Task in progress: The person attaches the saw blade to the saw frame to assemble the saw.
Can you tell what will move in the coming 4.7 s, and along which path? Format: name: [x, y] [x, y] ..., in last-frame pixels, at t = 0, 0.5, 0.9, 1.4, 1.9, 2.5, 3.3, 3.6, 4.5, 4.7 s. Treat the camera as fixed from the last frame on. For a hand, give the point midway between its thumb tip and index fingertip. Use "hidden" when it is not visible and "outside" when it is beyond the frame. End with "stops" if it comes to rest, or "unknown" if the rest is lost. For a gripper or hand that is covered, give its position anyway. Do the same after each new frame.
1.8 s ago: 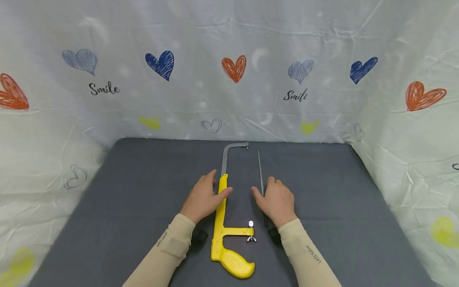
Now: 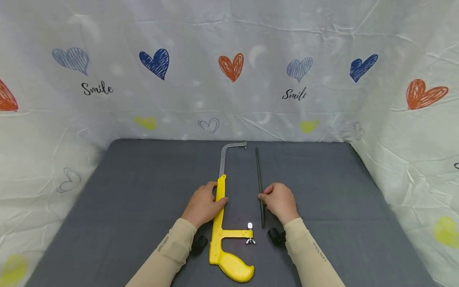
thin metal saw blade: [260, 185] [256, 183] [252, 182] [250, 182] stops
left hand: [208, 190] [208, 190] [208, 190] [208, 190] [208, 190] [208, 190] [208, 189] [208, 189] [207, 203] [207, 212]
right hand: [247, 195] [243, 190] [238, 190] [238, 190] [237, 190] [237, 191] [235, 193] [234, 193] [236, 201] [237, 220]

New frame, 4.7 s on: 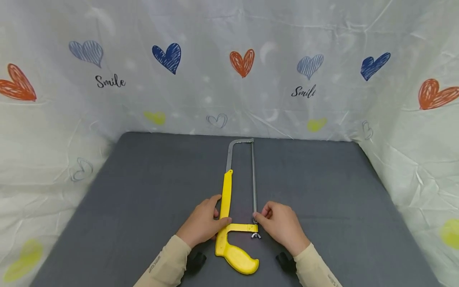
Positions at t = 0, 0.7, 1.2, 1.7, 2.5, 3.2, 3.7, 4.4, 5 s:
right hand: [244, 215] [240, 234] [241, 234] [241, 235] [241, 235] [243, 235] [243, 235] stops

